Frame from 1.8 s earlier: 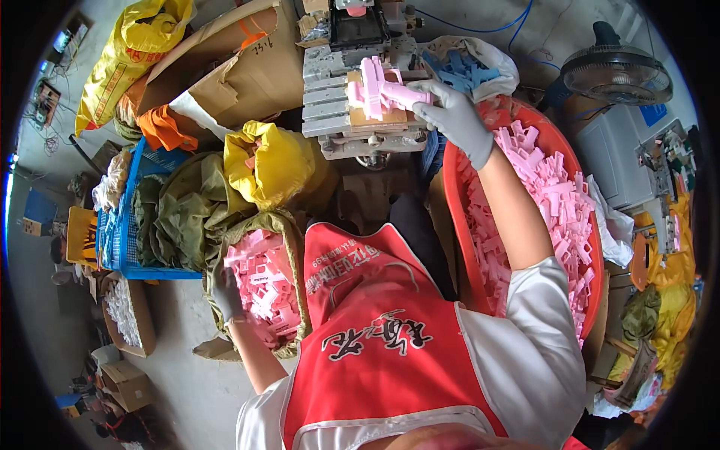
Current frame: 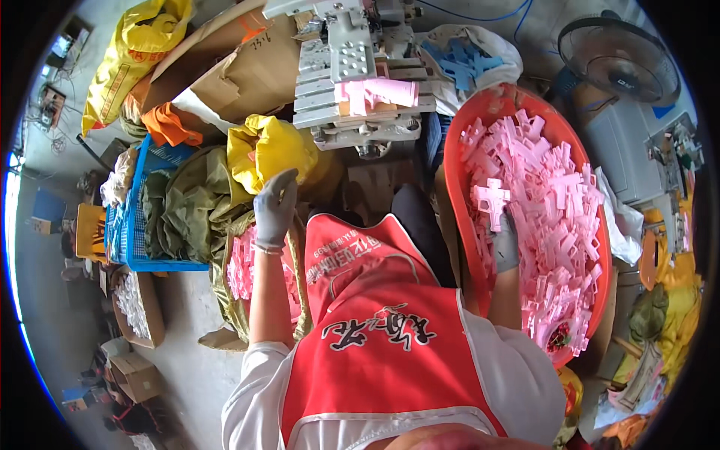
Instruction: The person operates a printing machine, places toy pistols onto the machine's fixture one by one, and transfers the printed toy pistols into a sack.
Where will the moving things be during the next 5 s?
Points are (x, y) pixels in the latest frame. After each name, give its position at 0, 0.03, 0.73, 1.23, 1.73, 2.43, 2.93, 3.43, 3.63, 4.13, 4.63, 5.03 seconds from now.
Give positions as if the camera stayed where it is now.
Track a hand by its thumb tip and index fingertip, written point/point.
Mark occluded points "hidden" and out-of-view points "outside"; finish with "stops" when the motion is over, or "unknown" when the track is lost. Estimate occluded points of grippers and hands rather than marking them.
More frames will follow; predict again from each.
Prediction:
pink toy pistol: (374, 93) (374, 93) (373, 85) (256, 200) hidden hidden hidden hidden hidden hidden hidden hidden
pink toy pistol: (493, 199) (494, 197) (490, 177) (382, 79) (373, 86) (373, 86) (373, 86) (373, 86) (373, 86) (352, 87) hidden hidden
pink toy pistol: hidden hidden hidden hidden hidden hidden hidden (481, 207) (484, 205) (492, 127) (375, 77) (374, 84)
left hand: (292, 183)/(294, 172) (292, 176)/(294, 165) (344, 100)/(340, 77) (242, 226)/(234, 216) (259, 233)/(258, 226) (283, 221)/(283, 214) (280, 222)/(280, 215) (289, 165)/(290, 153) (315, 117)/(314, 101) (321, 111)/(313, 89) (245, 254)/(241, 246) (297, 216)/(299, 206)
right hand: (502, 214)/(499, 206) (503, 214)/(500, 206) (498, 205)/(497, 189) (412, 101)/(405, 76) (428, 151)/(432, 129) (510, 237)/(510, 246) (498, 226)/(503, 222) (485, 223)/(486, 212) (487, 225)/(488, 213) (501, 160)/(502, 142) (407, 96)/(394, 75) (401, 110)/(387, 84)

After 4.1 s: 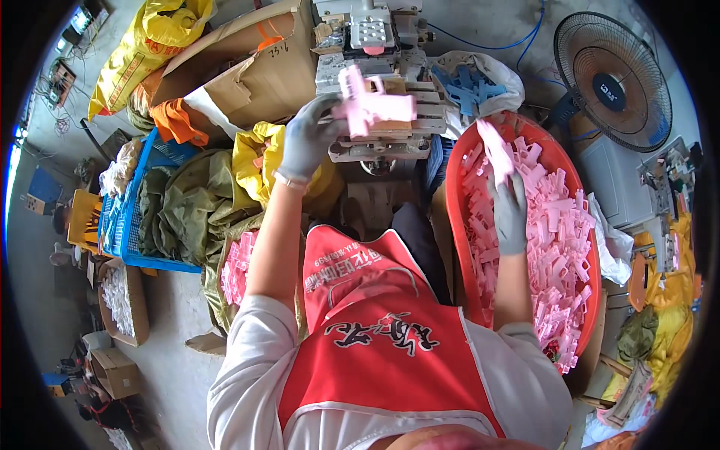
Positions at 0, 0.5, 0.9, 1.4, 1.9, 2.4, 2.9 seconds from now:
pink toy pistol: (495, 152) (392, 98) (391, 104) stops
pink toy pistol: hidden hidden hidden hidden (505, 214) (480, 233) (481, 233)
left hand: (339, 125)/(333, 103) (245, 260)/(241, 251) (302, 225)/(304, 216) (288, 236)/(289, 230) (300, 245)/(301, 237) (309, 239)/(309, 232) (318, 169)/(318, 156)
right hand: (501, 183)/(503, 166) (420, 118)/(410, 97) (413, 131)/(403, 105) (498, 234)/(503, 225) (506, 227)/(515, 212) (475, 247)/(482, 230) (483, 253)/(490, 235)

